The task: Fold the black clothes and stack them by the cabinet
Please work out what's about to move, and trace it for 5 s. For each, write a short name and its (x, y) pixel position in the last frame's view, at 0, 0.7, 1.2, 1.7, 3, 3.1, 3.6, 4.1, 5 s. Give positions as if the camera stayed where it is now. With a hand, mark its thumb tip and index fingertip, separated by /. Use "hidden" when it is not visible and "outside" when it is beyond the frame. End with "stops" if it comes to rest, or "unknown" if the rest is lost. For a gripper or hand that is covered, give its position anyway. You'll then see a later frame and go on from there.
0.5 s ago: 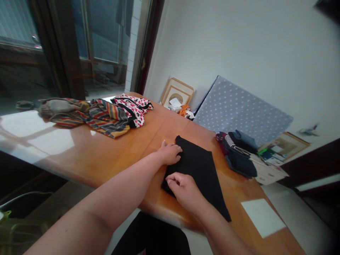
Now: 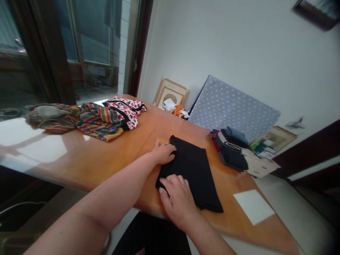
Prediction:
left hand: (174, 157)/(177, 152) (175, 154)/(177, 149) (183, 175)/(180, 161) (184, 176)/(180, 160) (187, 182)/(180, 161) (187, 182)/(180, 161) (189, 172)/(182, 162) unknown
right hand: (163, 190)/(160, 182) (216, 204)/(211, 191) (231, 218)/(227, 205) (227, 204)/(224, 200) (224, 213)/(217, 197) (223, 212)/(217, 197) (231, 201)/(221, 192) (211, 157)/(209, 151) (206, 160)/(207, 154)

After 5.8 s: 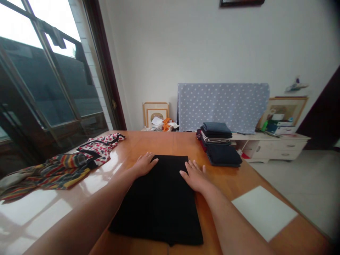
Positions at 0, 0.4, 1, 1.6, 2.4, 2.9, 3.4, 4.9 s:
black garment: (164, 193) (164, 193) (164, 193) (164, 193) (158, 191) (156, 191) (156, 191) (158, 175)
left hand: (158, 161)/(156, 156) (146, 172)/(150, 166) (140, 169)/(142, 170) (144, 186)/(147, 183) outside/(170, 227) (164, 234)/(167, 229) (116, 226)/(129, 215) (142, 168)/(145, 166)
right hand: (182, 171)/(186, 162) (182, 175)/(186, 166) (187, 163)/(186, 157) (197, 188)/(193, 178) (197, 225)/(191, 219) (191, 231)/(185, 215) (192, 225)/(187, 216) (181, 167)/(180, 168)

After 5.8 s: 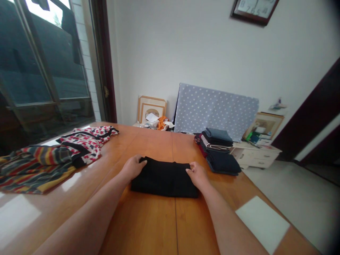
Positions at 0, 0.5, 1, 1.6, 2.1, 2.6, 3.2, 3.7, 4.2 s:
left hand: (146, 162)/(144, 164) (142, 157)/(143, 163) (149, 170)/(140, 153) (150, 164)/(151, 161) (163, 183)/(159, 168) (164, 187)/(160, 168) (163, 182)/(162, 170) (163, 191)/(160, 171) (163, 192)/(160, 171)
right hand: (188, 169)/(189, 166) (175, 177)/(177, 167) unknown

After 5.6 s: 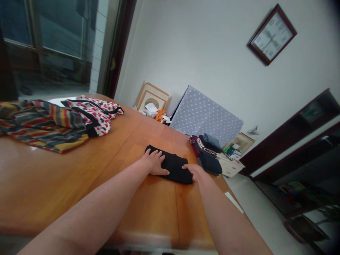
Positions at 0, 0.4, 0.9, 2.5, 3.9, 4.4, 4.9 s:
black garment: (172, 166) (172, 167) (169, 166) (167, 164) (152, 164) (154, 160) (154, 159)
left hand: (171, 174)/(166, 158) (173, 168)/(171, 157) (165, 159)/(165, 155) (168, 175)/(170, 157) unknown
right hand: (183, 163)/(184, 165) (183, 166)/(182, 168) (184, 166)/(184, 166) (170, 156)/(169, 152) (154, 158)/(155, 156) (162, 163)/(160, 161) (154, 175)/(149, 169)

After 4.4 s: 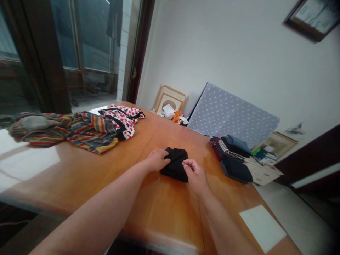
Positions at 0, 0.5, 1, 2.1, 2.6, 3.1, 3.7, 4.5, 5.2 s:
left hand: (170, 161)/(168, 159) (169, 159)/(168, 160) (173, 164)/(168, 153) (172, 165)/(169, 150) (173, 165)/(173, 154) (173, 166)/(172, 155) unknown
right hand: (183, 166)/(181, 164) (176, 178)/(171, 172) (186, 154)/(183, 149) (172, 151)/(171, 149) (178, 148)/(175, 145) (185, 182)/(188, 176) (183, 176)/(185, 180) (189, 179)/(190, 184) (187, 181)/(185, 181)

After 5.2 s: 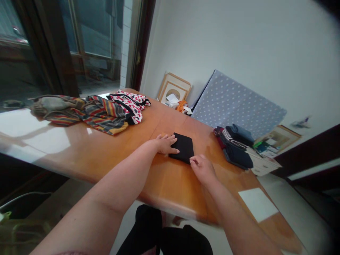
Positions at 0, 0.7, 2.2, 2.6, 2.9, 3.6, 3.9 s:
black garment: (182, 147) (182, 147) (187, 149) (190, 151) (181, 139) (191, 152) (191, 152)
right hand: (193, 162)/(190, 163) (194, 144)/(193, 145) (191, 140)/(186, 136) (199, 145)/(195, 140) (201, 138)/(198, 142) (193, 144)/(190, 143) (197, 145)/(189, 145)

